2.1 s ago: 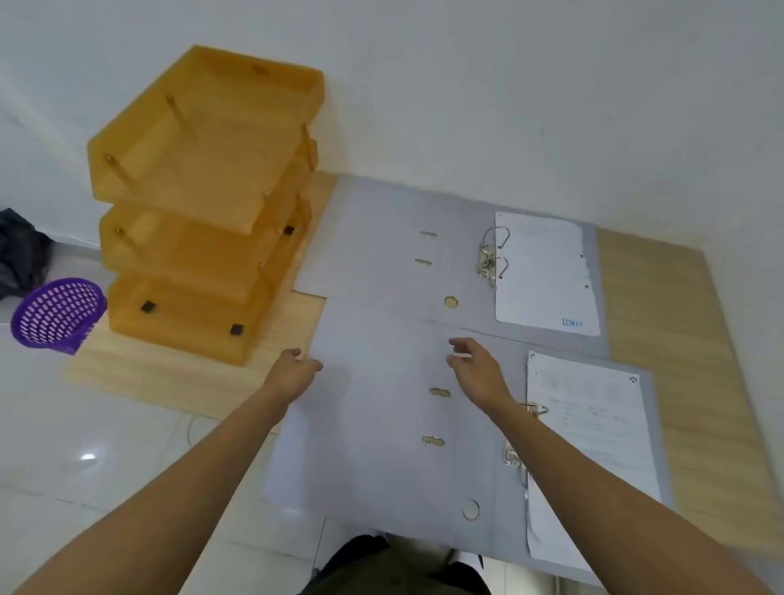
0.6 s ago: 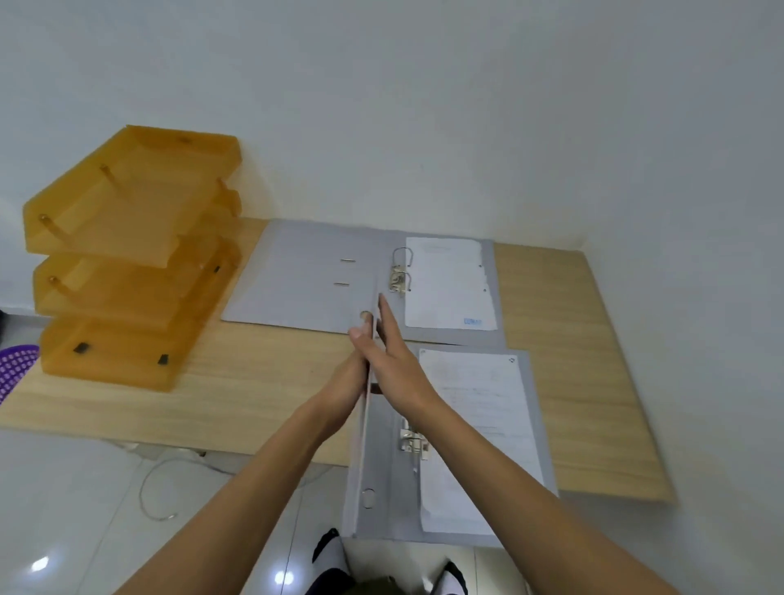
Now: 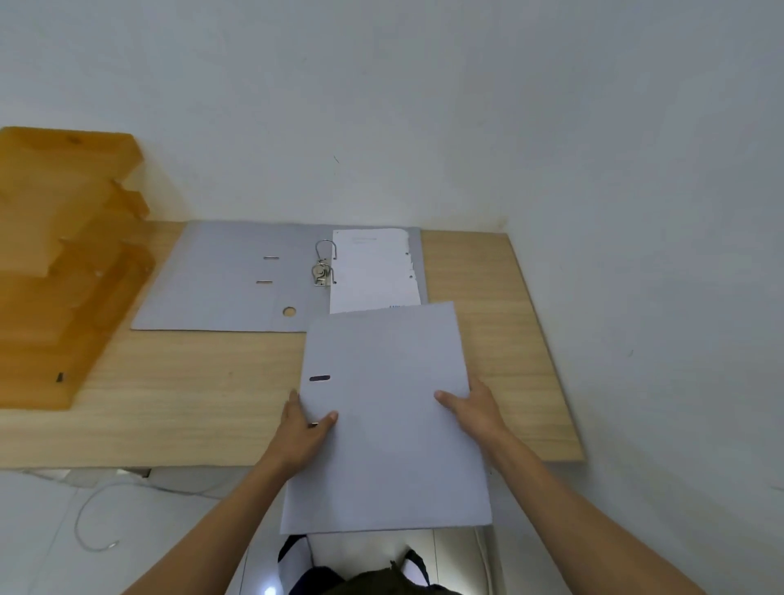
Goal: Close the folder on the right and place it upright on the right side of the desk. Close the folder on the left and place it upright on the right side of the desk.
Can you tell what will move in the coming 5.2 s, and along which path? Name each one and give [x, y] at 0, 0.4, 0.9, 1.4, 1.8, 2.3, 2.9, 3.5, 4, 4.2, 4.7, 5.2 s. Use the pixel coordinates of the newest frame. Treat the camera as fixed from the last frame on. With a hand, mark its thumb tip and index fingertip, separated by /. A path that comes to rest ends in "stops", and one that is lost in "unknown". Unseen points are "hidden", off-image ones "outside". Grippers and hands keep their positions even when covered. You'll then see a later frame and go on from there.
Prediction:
grey lever arch binder: [387, 420] [392, 424] [389, 429] [428, 404] [476, 333] [535, 297] [548, 249] [552, 233] [552, 226] stops
left hand: [335, 412]/[304, 390] [344, 421]/[314, 405] [348, 422]/[328, 413] [423, 346]/[439, 363] [522, 331]/[514, 302] [548, 348]/[528, 281] [566, 280]/[541, 229] [558, 255]/[536, 220] [512, 279]/[512, 275] [470, 306]/[472, 303] [346, 322]/[352, 318] [238, 315]/[247, 311]
right hand: [436, 398]/[443, 383] [414, 408]/[428, 364] [407, 435]/[417, 393] [439, 353]/[456, 350] [513, 292]/[530, 254] [561, 335]/[552, 292] [560, 283]/[547, 293] [552, 274]/[545, 269] [537, 273]/[536, 270] [496, 294]/[493, 290] [379, 308]/[378, 307] [279, 301]/[281, 300]

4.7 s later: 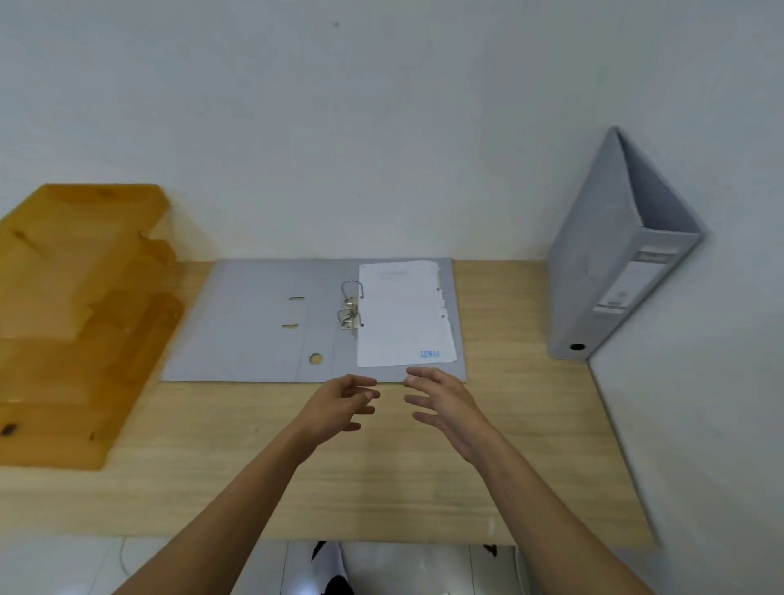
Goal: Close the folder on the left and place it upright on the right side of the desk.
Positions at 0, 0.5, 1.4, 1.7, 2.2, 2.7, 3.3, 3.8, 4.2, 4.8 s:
grey lever arch binder: [321, 319] [321, 319] [332, 323] [338, 349] [336, 370] [291, 362] [349, 354] [382, 372] stops
left hand: [370, 391]/[376, 382] [258, 377]/[267, 370] [206, 356]/[191, 335] [208, 387]/[184, 366] [189, 385]/[192, 382] [132, 305]/[162, 301] [320, 335]/[306, 315] [326, 383]/[309, 356] [327, 385]/[310, 357] [312, 342]/[333, 366]
right hand: [406, 377]/[404, 371] [300, 361]/[302, 357] [262, 346]/[270, 310] [266, 373]/[272, 334] [209, 378]/[235, 362] [148, 312]/[177, 304] [340, 295]/[345, 285] [410, 356]/[433, 332] [370, 380]/[380, 340] [355, 346]/[385, 332]

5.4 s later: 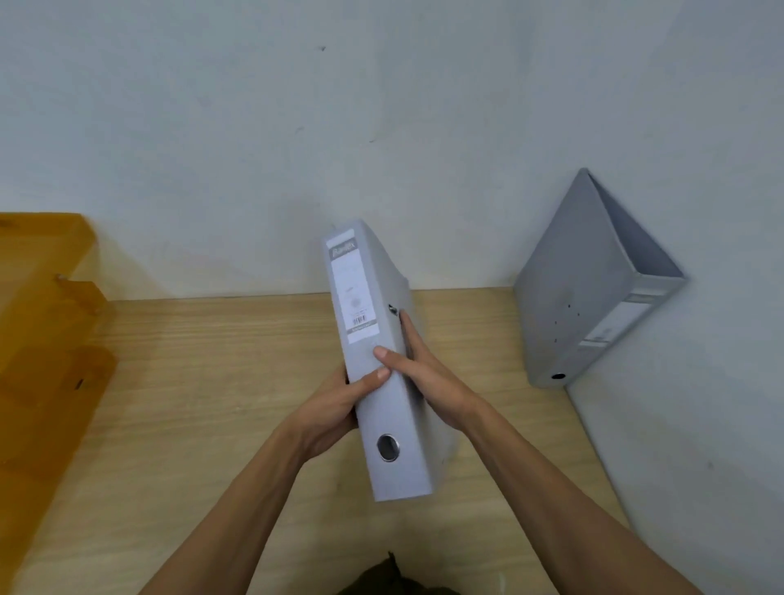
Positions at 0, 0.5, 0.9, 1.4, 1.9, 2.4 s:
grey lever arch binder: [386, 358] [457, 347] [537, 353] [566, 339] [562, 309] [554, 286]
left hand: [392, 367]/[392, 349] [461, 428]/[456, 370] [524, 437]/[496, 345] [556, 417]/[529, 336] [571, 378]/[535, 310] [566, 347]/[530, 288]
right hand: [373, 348]/[398, 311] [467, 406]/[478, 338] [540, 432]/[530, 374] [571, 405]/[560, 373] [567, 368]/[576, 354] [566, 342]/[574, 347]

